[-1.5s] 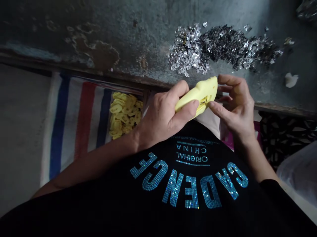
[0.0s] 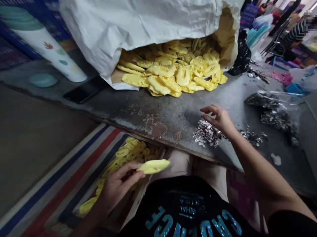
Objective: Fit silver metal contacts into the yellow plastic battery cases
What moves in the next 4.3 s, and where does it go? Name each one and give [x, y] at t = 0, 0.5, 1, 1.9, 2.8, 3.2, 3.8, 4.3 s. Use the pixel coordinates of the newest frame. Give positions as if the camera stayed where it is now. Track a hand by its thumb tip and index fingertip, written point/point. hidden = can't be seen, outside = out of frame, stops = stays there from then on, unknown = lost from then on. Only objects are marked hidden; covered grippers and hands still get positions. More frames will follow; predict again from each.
yellow plastic battery case: hidden [166, 87] [200, 171] [213, 167] [216, 169] [217, 171] [216, 169] [215, 169]
silver metal contact: hidden hidden hidden [233, 154] [232, 169] [231, 169] [230, 167] [227, 166]
left hand: [145, 169]/[142, 170] [142, 154]/[142, 150] [189, 165]/[189, 160] [211, 160]/[204, 160] [214, 166]/[206, 165] [217, 171]/[207, 167] [216, 167]/[207, 164] [215, 167]/[206, 164]
right hand: [201, 117]/[199, 113] [183, 93]/[182, 92] [222, 168]/[216, 162] [237, 156]/[235, 156] [234, 174]/[234, 173] [231, 175]/[229, 174] [234, 176]/[231, 168] [235, 175]/[231, 170]

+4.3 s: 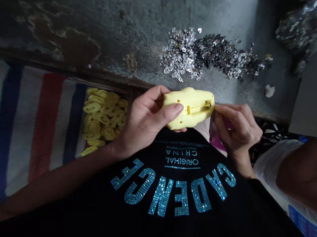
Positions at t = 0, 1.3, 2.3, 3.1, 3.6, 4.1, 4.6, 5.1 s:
yellow plastic battery case: [189, 109] [185, 95] [161, 101] [179, 115] [180, 116] stops
left hand: [187, 106]/[175, 104] [190, 103]/[175, 93] [157, 99]/[146, 103] [175, 108]/[167, 116] unknown
right hand: [217, 114]/[213, 108] [199, 122]/[208, 110] [198, 77]/[198, 83] [189, 112]/[198, 114] [191, 112]/[198, 117] [188, 112]/[196, 118] [192, 113]/[196, 117] [195, 112]/[198, 114]

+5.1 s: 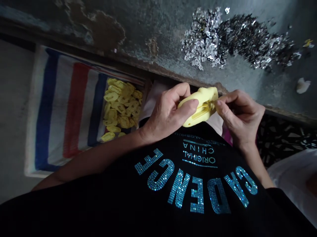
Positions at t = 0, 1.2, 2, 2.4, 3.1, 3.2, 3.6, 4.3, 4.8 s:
yellow plastic battery case: [198, 107] [233, 118] [196, 83] [202, 85] [203, 89] [208, 90] [211, 96] [209, 98] [208, 95]
silver metal contact: hidden hidden hidden hidden [238, 78] [238, 85] [228, 95] [221, 96] [222, 94]
left hand: [197, 101]/[184, 108] [220, 151]/[232, 122] [186, 102]/[188, 64] [190, 96]/[195, 69] [192, 96]/[197, 73] [197, 97]/[200, 75] [209, 106]/[205, 79] [210, 100]/[208, 79] [210, 96]/[205, 78]
right hand: [214, 102]/[217, 105] [233, 113]/[260, 95] [231, 65]/[229, 67] [244, 82]/[241, 80] [240, 83]/[236, 83] [239, 86]/[235, 87] [228, 104]/[225, 101] [225, 101]/[216, 98] [232, 99]/[225, 95]

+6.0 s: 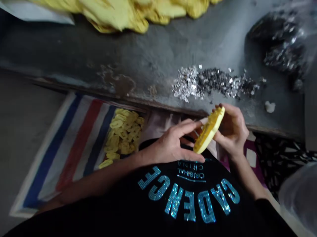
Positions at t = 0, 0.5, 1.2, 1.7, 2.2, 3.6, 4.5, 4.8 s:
yellow plastic battery case: [209, 130] [140, 122] hidden hidden hidden hidden hidden hidden
yellow plastic battery case: hidden outside [96, 7] [131, 52] [164, 93] [175, 131] [177, 128] [185, 124]
left hand: [209, 165]/[213, 126] [145, 139]/[138, 125] [122, 102]/[117, 93] unknown
right hand: [210, 130]/[223, 108] [166, 88]/[163, 75] [133, 50]/[129, 32] [256, 101]/[253, 99] [246, 105]/[245, 103] unknown

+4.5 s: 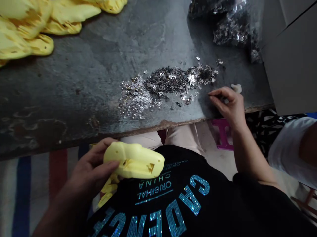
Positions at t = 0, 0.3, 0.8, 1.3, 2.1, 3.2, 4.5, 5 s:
yellow plastic battery case: [134, 161] [138, 155] [143, 145] [109, 172] [93, 175] [114, 184] [162, 195] [125, 189]
silver metal contact: hidden [196, 94] [187, 120] [173, 130] [172, 127] [178, 136] hidden hidden
left hand: [126, 163]/[122, 147] [130, 154]/[127, 138] [149, 145]/[137, 132] [146, 154]/[130, 142] [147, 157]/[131, 139] [159, 163]/[139, 146] [177, 219]/[183, 158] [151, 146]/[149, 145]
right hand: [209, 95]/[207, 96] [197, 95]/[197, 94] [191, 121]/[187, 121] [178, 134]/[172, 137] [180, 133]/[171, 134] [175, 140]/[176, 125] [192, 149]/[193, 134] [168, 159]/[166, 134]

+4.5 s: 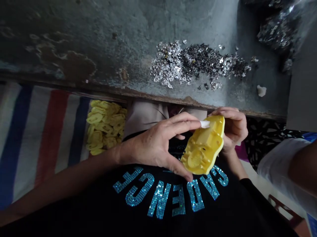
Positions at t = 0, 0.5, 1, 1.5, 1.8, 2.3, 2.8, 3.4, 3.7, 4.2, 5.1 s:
yellow plastic battery case: [204, 145] [184, 120] [168, 112] [165, 109] [166, 110] [172, 114] [176, 122] [177, 121] [180, 119] [193, 118] [175, 115]
silver metal contact: hidden hidden [208, 95] [201, 100] [197, 104] [188, 113] [186, 116] [185, 116] hidden hidden hidden
left hand: [189, 181]/[211, 129] [180, 112]/[174, 112] [162, 113]/[158, 113] [158, 105]/[158, 109] [162, 103]/[153, 111] [170, 108]/[159, 115] [178, 112]/[165, 121] [181, 111]/[167, 120] [182, 115]/[169, 122] [197, 147]/[188, 123] [171, 147]/[173, 107]
right hand: [214, 127]/[218, 114] [189, 130]/[190, 108] [206, 98]/[205, 97] [204, 96]/[204, 98] [196, 93]/[199, 93] [189, 116]/[188, 115] [190, 120]/[186, 121] [193, 123]/[183, 125] [191, 120]/[191, 105] [194, 118]/[195, 98] [187, 116]/[188, 96]

